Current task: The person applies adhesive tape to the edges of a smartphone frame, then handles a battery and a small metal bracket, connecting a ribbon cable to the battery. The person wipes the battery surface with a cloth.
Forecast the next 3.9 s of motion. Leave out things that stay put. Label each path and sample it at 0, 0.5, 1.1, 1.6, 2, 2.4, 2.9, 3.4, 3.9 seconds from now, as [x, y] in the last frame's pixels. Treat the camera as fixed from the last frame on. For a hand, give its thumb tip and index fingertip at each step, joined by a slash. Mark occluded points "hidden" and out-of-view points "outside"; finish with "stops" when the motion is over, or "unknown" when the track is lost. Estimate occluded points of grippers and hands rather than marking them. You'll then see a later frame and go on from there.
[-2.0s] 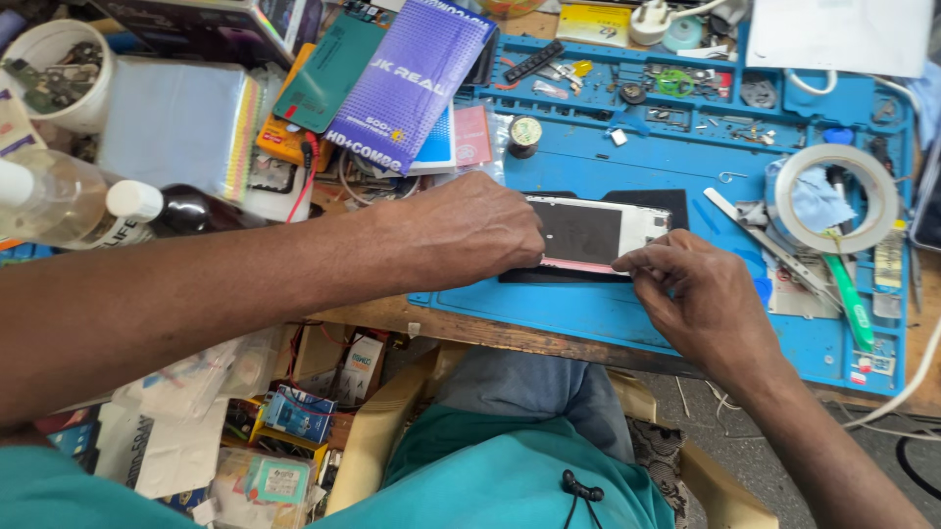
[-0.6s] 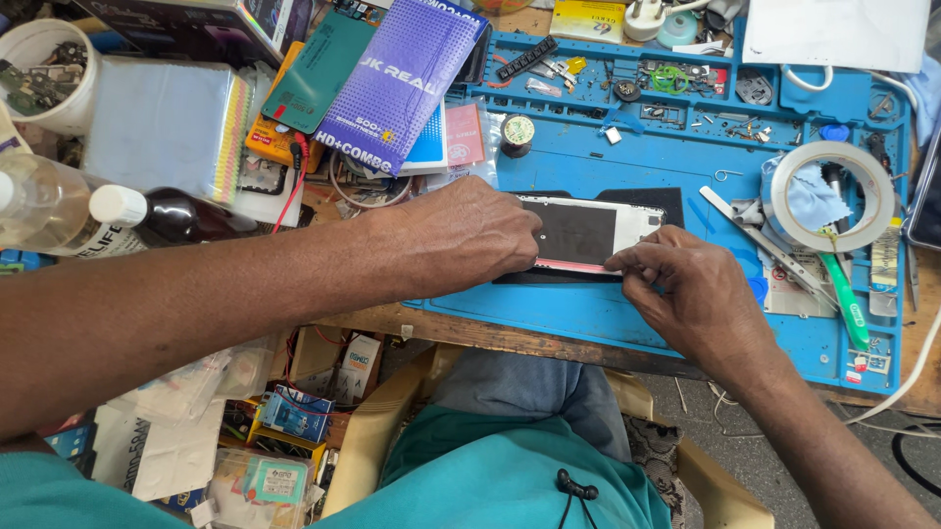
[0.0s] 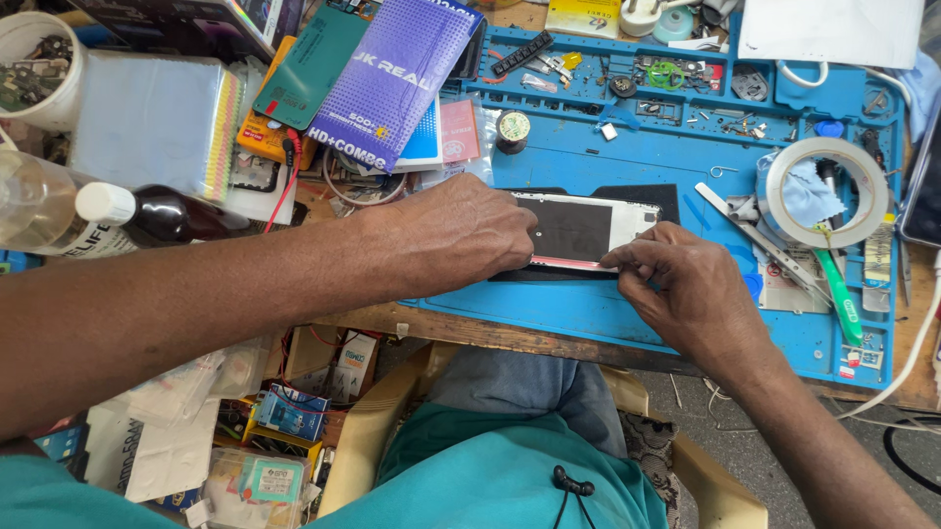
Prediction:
white smartphone frame: [578, 232] [512, 188] [489, 177] [487, 157] [493, 165] [468, 204] [462, 213] [464, 219] [483, 217]
left hand: [498, 254]/[492, 252] [457, 231]/[444, 230] [440, 224]/[432, 223] [433, 208]/[429, 204] [442, 216]/[438, 214] [442, 233]/[432, 231] [444, 223]/[433, 219] [429, 215]/[424, 215] [438, 215]/[425, 216]
right hand: [622, 274]/[607, 263] [579, 248]/[566, 237] [565, 240]/[558, 224] [587, 209]/[596, 207] [607, 237]/[579, 216] [589, 264]/[545, 241] [512, 262]/[469, 238] [503, 271]/[465, 236] [497, 265]/[465, 226]

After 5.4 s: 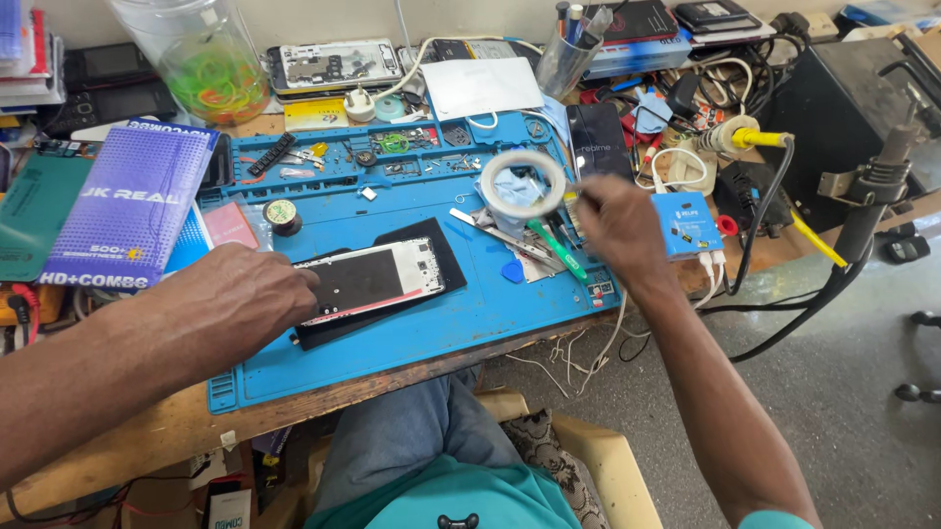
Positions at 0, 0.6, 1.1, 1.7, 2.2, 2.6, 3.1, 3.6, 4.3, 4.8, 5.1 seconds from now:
small metal scissors: hidden hidden hidden hidden hidden hidden hidden hidden [521, 466] [405, 372] [386, 362]
clear tape roll with white core: [522, 184] [540, 199] stops
silver tweezers: [503, 240] [505, 230] [503, 247] [523, 289] stops
left hand: [284, 311]/[289, 315] [275, 317]/[290, 319] [287, 323]/[288, 326] [256, 340]/[276, 339] [265, 347]/[284, 347] [275, 354]/[292, 352] [266, 361]/[268, 356] [289, 349]/[287, 353] [352, 315]/[335, 315] [372, 297]/[357, 293] [380, 300]/[371, 292]
right hand: [579, 199]/[574, 183] [552, 250]/[545, 228] [543, 252]/[544, 245] [645, 197]/[635, 182] [593, 235]/[593, 225] [614, 264]/[632, 266] [670, 287]/[669, 282] [535, 346]/[536, 328] [551, 496]/[507, 443] [419, 417]/[454, 385] [397, 410]/[445, 380]

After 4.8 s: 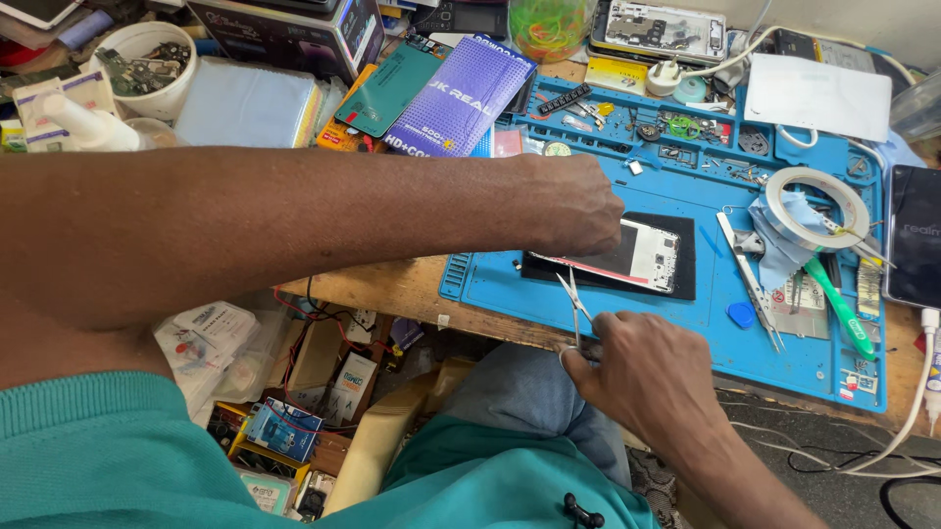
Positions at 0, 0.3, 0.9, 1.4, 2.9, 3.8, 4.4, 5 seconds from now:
red adhesive tape roll: hidden hidden hidden hidden [475, 227] [558, 242] [549, 250] [538, 233]
small metal scissors: [575, 309] [564, 292] [571, 289] [574, 295] [559, 326] [796, 311] stops
left hand: [572, 236]/[561, 227] [577, 241]/[572, 232] [585, 249]/[588, 240] [591, 250]/[593, 243] [525, 210]/[535, 201] [552, 215]/[556, 205] [557, 236]/[559, 218] [541, 239]/[540, 223]
right hand: [564, 353]/[605, 345] [549, 337]/[599, 336] [563, 333]/[612, 330] [566, 332]/[613, 323] [565, 380]/[567, 288] [619, 272]/[628, 239] [605, 253]/[611, 236] [679, 243]/[634, 249]

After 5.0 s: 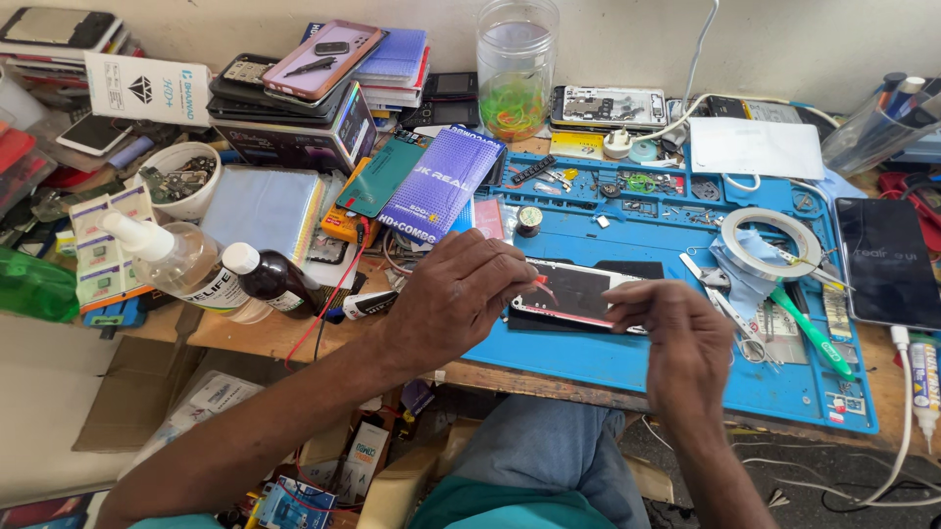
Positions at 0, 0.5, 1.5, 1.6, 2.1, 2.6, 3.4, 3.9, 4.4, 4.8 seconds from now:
left hand: [530, 292]/[527, 277] [516, 295]/[535, 280] [527, 277]/[523, 279] [530, 281]/[526, 283] [529, 288]/[524, 286] [525, 293]/[520, 287] [525, 295]/[517, 294] [518, 298]/[515, 298] stops
right hand: [655, 283]/[617, 293] [584, 302]/[571, 307] [656, 303]/[665, 304] [663, 308]/[673, 310] [661, 321]/[672, 329] stops

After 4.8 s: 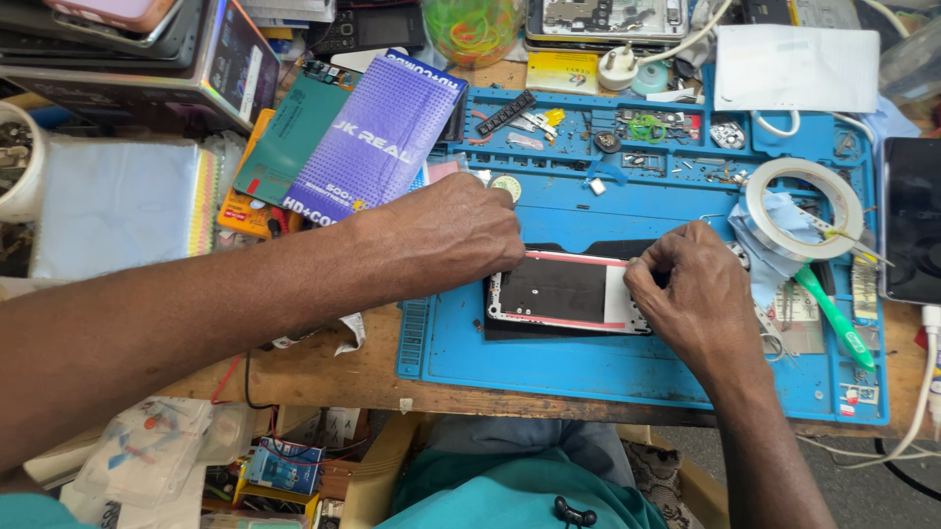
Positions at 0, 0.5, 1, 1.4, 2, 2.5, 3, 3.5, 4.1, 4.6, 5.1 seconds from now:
small metal scissors: [769, 341] [769, 341] [769, 341] [769, 341] [769, 341] [769, 341] [769, 341] [769, 341] [769, 341] [723, 322] [773, 335]
left hand: [480, 252]/[473, 252] [472, 255]/[469, 254] [469, 257]/[469, 258] [475, 256]/[471, 256] [468, 261]/[471, 258] [472, 261]/[471, 258] [481, 252]/[471, 248] [493, 245]/[484, 237] [490, 217]/[482, 212] [477, 217]/[474, 223] [506, 211]/[499, 210]
right hand: [635, 264]/[649, 273] [639, 262]/[649, 270] [630, 263]/[644, 276] [631, 263]/[645, 274] [635, 262]/[646, 272] [654, 253]/[674, 266] [629, 291]/[620, 255] [539, 295]/[533, 244] [580, 252]/[569, 198] [723, 349]/[729, 314] [764, 356]/[775, 290]

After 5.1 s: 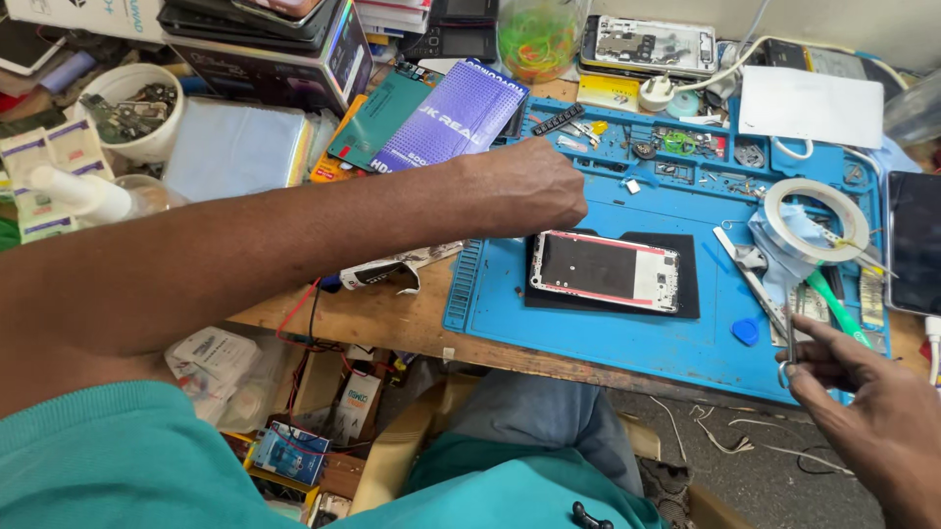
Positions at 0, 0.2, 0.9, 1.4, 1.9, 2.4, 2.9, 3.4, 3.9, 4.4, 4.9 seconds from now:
red adhesive tape roll: hidden hidden [515, 153] [517, 156] [522, 156] [516, 155] [529, 189] [462, 230] [589, 334] [599, 327] [601, 333]
small metal scissors: [791, 341] [744, 326] [575, 270] [580, 270] [585, 273] [580, 273] [595, 275] [659, 277] [800, 335] [807, 339] [807, 339]
left hand: [547, 211]/[541, 210] [551, 212]/[544, 210] [574, 218]/[570, 212] [579, 218]/[573, 210] [585, 220]/[581, 214] [580, 217]/[576, 210] [564, 161]/[576, 169] [482, 210]/[524, 192] [600, 318]/[625, 287] [612, 322]/[626, 292] [587, 318]/[590, 305]
right hand: [781, 371]/[793, 310] [698, 371]/[709, 305] [570, 304]/[600, 287] [575, 301]/[601, 270] [580, 303]/[604, 278] [580, 298]/[592, 282] [602, 311]/[596, 250] [650, 283]/[655, 225] [803, 343]/[805, 308] [641, 338]/[643, 316] [632, 361]/[643, 333]

